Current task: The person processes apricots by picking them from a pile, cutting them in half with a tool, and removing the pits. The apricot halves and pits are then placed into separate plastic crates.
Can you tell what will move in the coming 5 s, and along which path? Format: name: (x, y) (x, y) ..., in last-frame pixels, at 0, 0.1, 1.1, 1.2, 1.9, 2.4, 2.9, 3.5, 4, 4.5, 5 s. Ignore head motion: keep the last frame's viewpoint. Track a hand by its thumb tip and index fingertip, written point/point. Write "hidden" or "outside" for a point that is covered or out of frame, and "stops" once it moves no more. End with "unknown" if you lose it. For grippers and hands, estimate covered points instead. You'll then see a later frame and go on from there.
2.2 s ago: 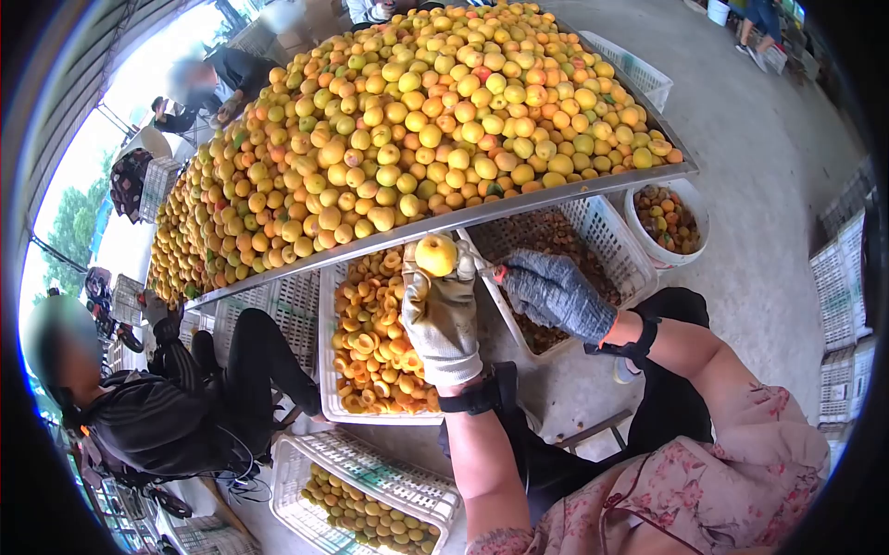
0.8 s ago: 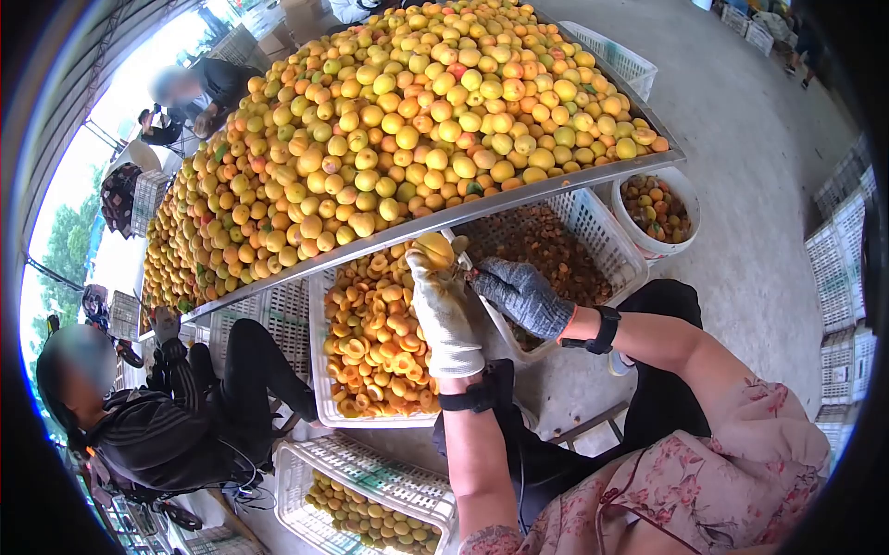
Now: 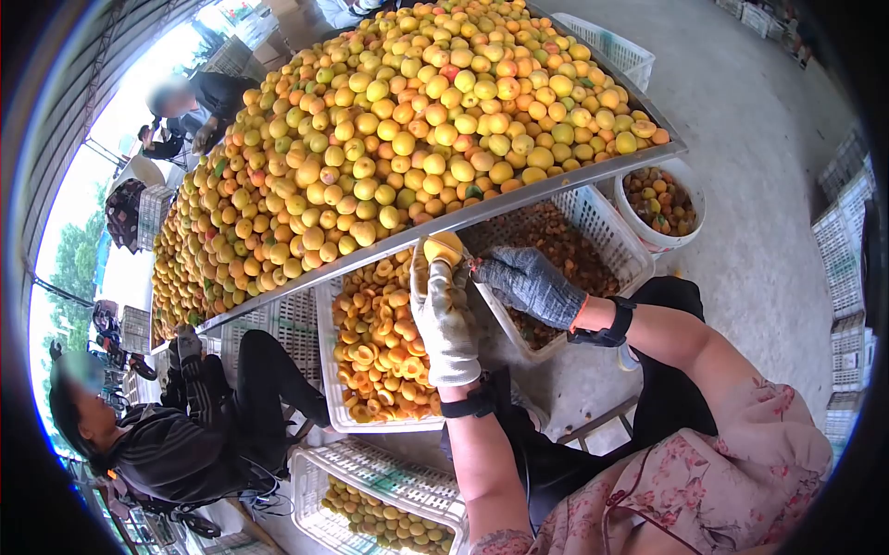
red-handled curved pitting knife: (468, 262) (470, 264) (476, 259) (475, 260) (477, 261) (474, 263) (478, 263) (477, 265) (476, 267) (471, 269) (501, 245)
yellow apricot: (442, 250) (443, 251) (453, 248) (454, 246) (451, 253) (451, 251) (447, 251) (452, 253) (445, 248) (447, 258) (429, 267)
left hand: (434, 260)/(433, 239) (434, 261)/(432, 242) (440, 253)/(443, 243) (446, 252)/(447, 237) (453, 257)/(441, 246) (438, 257)/(451, 243) (448, 265)/(432, 238) (451, 265)/(451, 246) (430, 264)/(444, 242) (423, 267)/(451, 247) (421, 271)/(432, 253)
right hand: (478, 269)/(475, 276) (481, 271)/(476, 278) (490, 267)/(486, 285) (490, 267)/(486, 287) (493, 260)/(489, 284) (483, 271)/(481, 276) (496, 273)/(491, 287) (489, 271)/(489, 273) (494, 276)/(498, 275) (482, 274)/(487, 275) (516, 265)/(506, 260)

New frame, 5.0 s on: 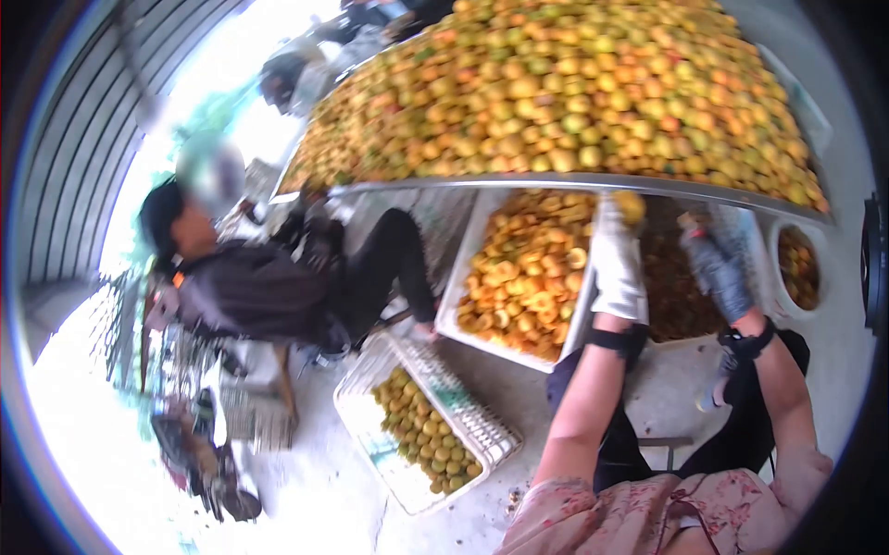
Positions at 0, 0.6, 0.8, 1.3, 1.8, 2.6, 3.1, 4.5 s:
red-handled curved pitting knife: (688, 221) (678, 191) (668, 200) (729, 173) (754, 158) (741, 157) (751, 165) (764, 164)
yellow apricot: (628, 208) (647, 219) (654, 224) (671, 234) (707, 240) (698, 242) (723, 205) (746, 196)
left hand: (624, 207)/(632, 198) (669, 219)/(661, 218) (652, 233)/(656, 222) (649, 210)/(686, 222) (681, 219)/(704, 233) (674, 225)/(688, 236) (704, 233)/(702, 242) (715, 246)/(723, 225)
right hand: (693, 243)/(685, 235) (681, 208)/(673, 203) (668, 216)/(668, 201) (725, 184)/(714, 198) (750, 173)/(735, 168) (712, 191)/(720, 173) (752, 176)/(741, 181) (762, 172)/(753, 186)

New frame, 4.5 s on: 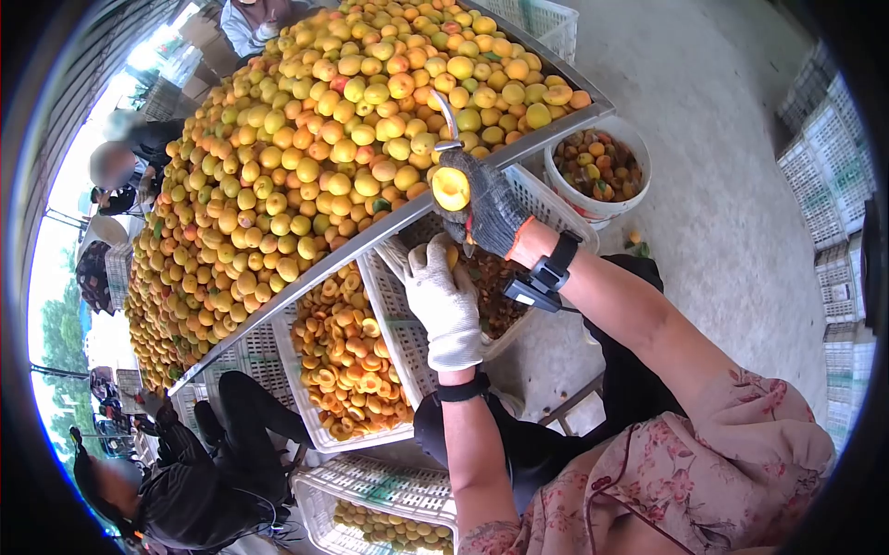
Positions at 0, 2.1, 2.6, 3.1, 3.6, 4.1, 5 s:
red-handled curved pitting knife: (450, 140) (405, 256) (293, 174) (307, 252) (354, 328) (368, 306) (381, 307)
yellow apricot: (450, 190) (305, 347) hidden hidden hidden hidden hidden
yellow apricot: hidden hidden hidden (319, 288) (311, 326) (347, 301) (360, 302)
left hand: (450, 263)/(442, 239) (299, 359)/(319, 331) (328, 319)/(343, 295) (305, 331)/(312, 299) (292, 346)/(301, 310) (325, 317)/(332, 289) (334, 313)/(345, 279)
right hand: (451, 151)/(449, 176) (412, 280)/(420, 254) (298, 179)/(299, 165) (318, 281)/(318, 269) (373, 336)/(369, 323) (381, 314)/(386, 314) (389, 318)/(391, 301)

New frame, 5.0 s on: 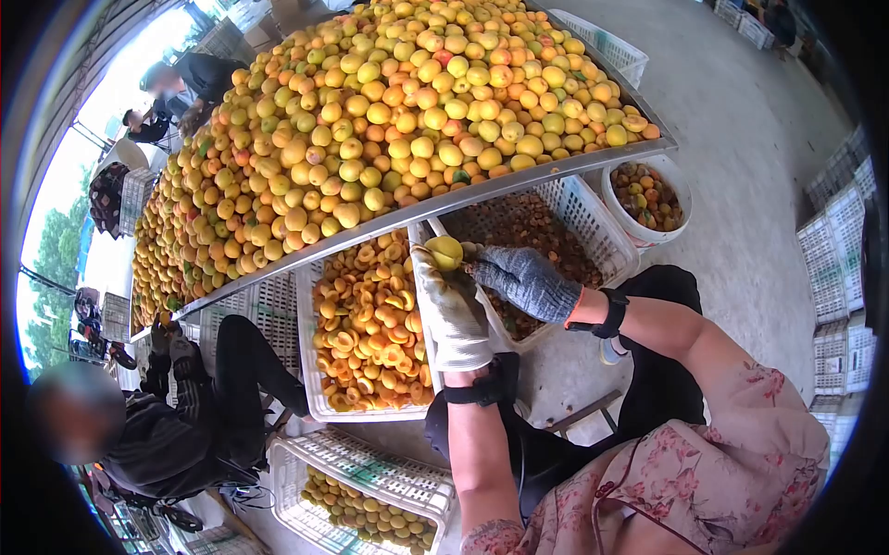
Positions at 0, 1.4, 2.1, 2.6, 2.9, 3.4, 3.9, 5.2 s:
red-handled curved pitting knife: (465, 262) (497, 209) (472, 235) (496, 176) (474, 192) (522, 149) (532, 152) (549, 136)
yellow apricot: (443, 253) (453, 239) (480, 235) (500, 232) (478, 247) (472, 263) (494, 258) (504, 247)
left hand: (417, 256)/(430, 229) (431, 240)/(446, 228) (461, 250)/(483, 241) (386, 271)/(430, 259) (448, 250)/(465, 237) (449, 245)/(469, 237) (455, 244)/(489, 234) (447, 229)/(510, 227)
right hand: (475, 273)/(473, 260) (507, 233)/(497, 228) (473, 248)/(483, 235) (496, 196)/(481, 196) (473, 211)/(464, 211) (507, 165)/(505, 185) (507, 166)/(501, 173) (532, 149)/(539, 163)

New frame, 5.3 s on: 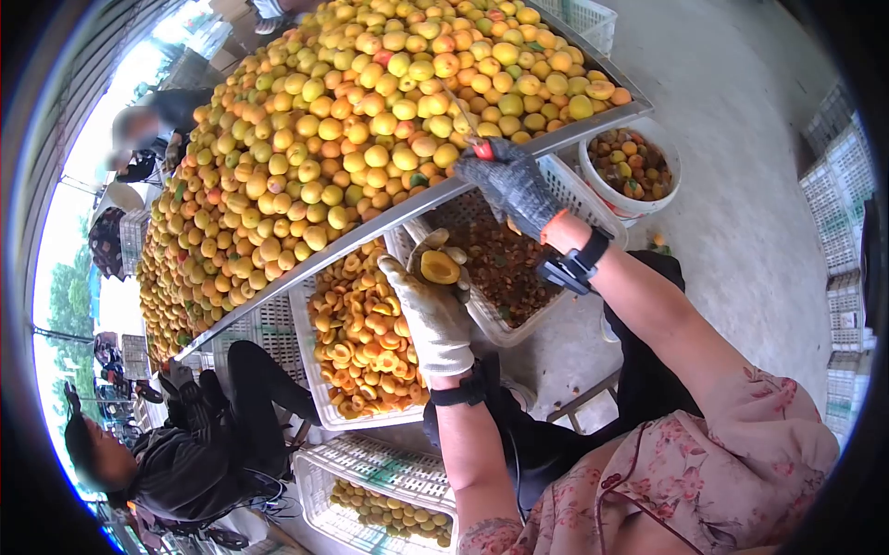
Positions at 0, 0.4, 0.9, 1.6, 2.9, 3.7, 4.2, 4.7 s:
red-handled curved pitting knife: (476, 140) (461, 141) (383, 147) (396, 241) (424, 256) (421, 260) (417, 278) (422, 221)
yellow apricot: hidden hidden (385, 168) (357, 267) (398, 248) (397, 253) (371, 266) hidden
left hand: (375, 260)/(438, 240) (322, 322)/(346, 276) (345, 288)/(361, 267) (350, 288)/(345, 257) (374, 256)/(399, 232) (375, 257)/(401, 238) (340, 279)/(371, 246) (416, 258)/(418, 247)
right hand: (460, 164)/(470, 170) (445, 160)/(454, 152) (390, 171)/(383, 158) (409, 267)/(404, 243) (436, 264)/(438, 270) (433, 262)/(432, 274) (430, 287)/(429, 273) (418, 236)/(416, 235)

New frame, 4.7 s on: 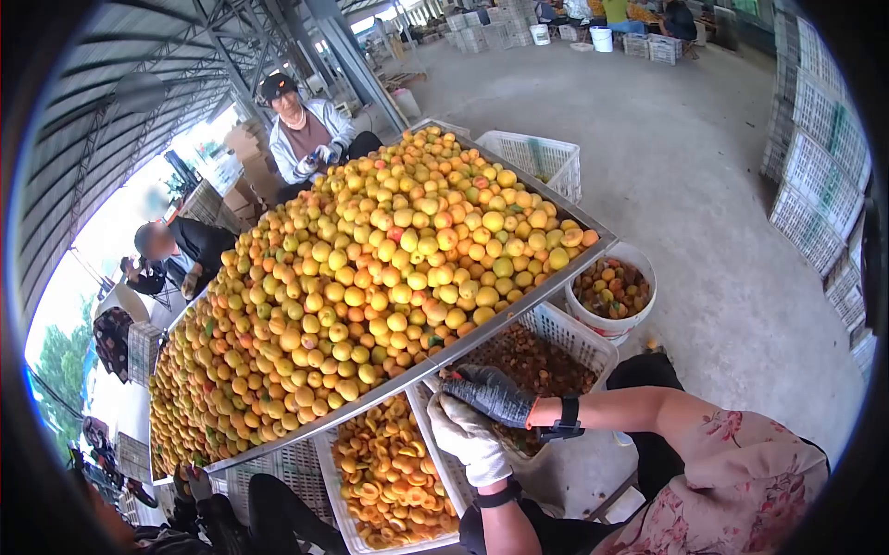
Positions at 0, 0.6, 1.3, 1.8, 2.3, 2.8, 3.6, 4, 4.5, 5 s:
red-handled curved pitting knife: (447, 373) (434, 386) (466, 328) (474, 304) (456, 317) (468, 311) (472, 306) (449, 326) (416, 381) (355, 278)
yellow apricot: hidden hidden (460, 404) (474, 400) (468, 407) (470, 352) (479, 348) (465, 370) (443, 424) hidden
left hand: (446, 400)/(445, 393) (433, 409)/(438, 396) (436, 394)/(468, 387) (446, 396)/(471, 393) (445, 405)/(463, 400) (452, 396)/(468, 398) (460, 385)/(489, 388) (470, 395)/(474, 392) (423, 424)/(427, 419) (408, 425)/(382, 426)
right hand: (446, 384)/(443, 384) (438, 402)/(454, 391) (462, 359)/(459, 358) (477, 318)/(466, 330) (443, 356)/(442, 351) (470, 323)/(464, 342) (471, 328)/(466, 339) (449, 359)/(446, 358) (420, 393)/(424, 396) (362, 289)/(367, 283)

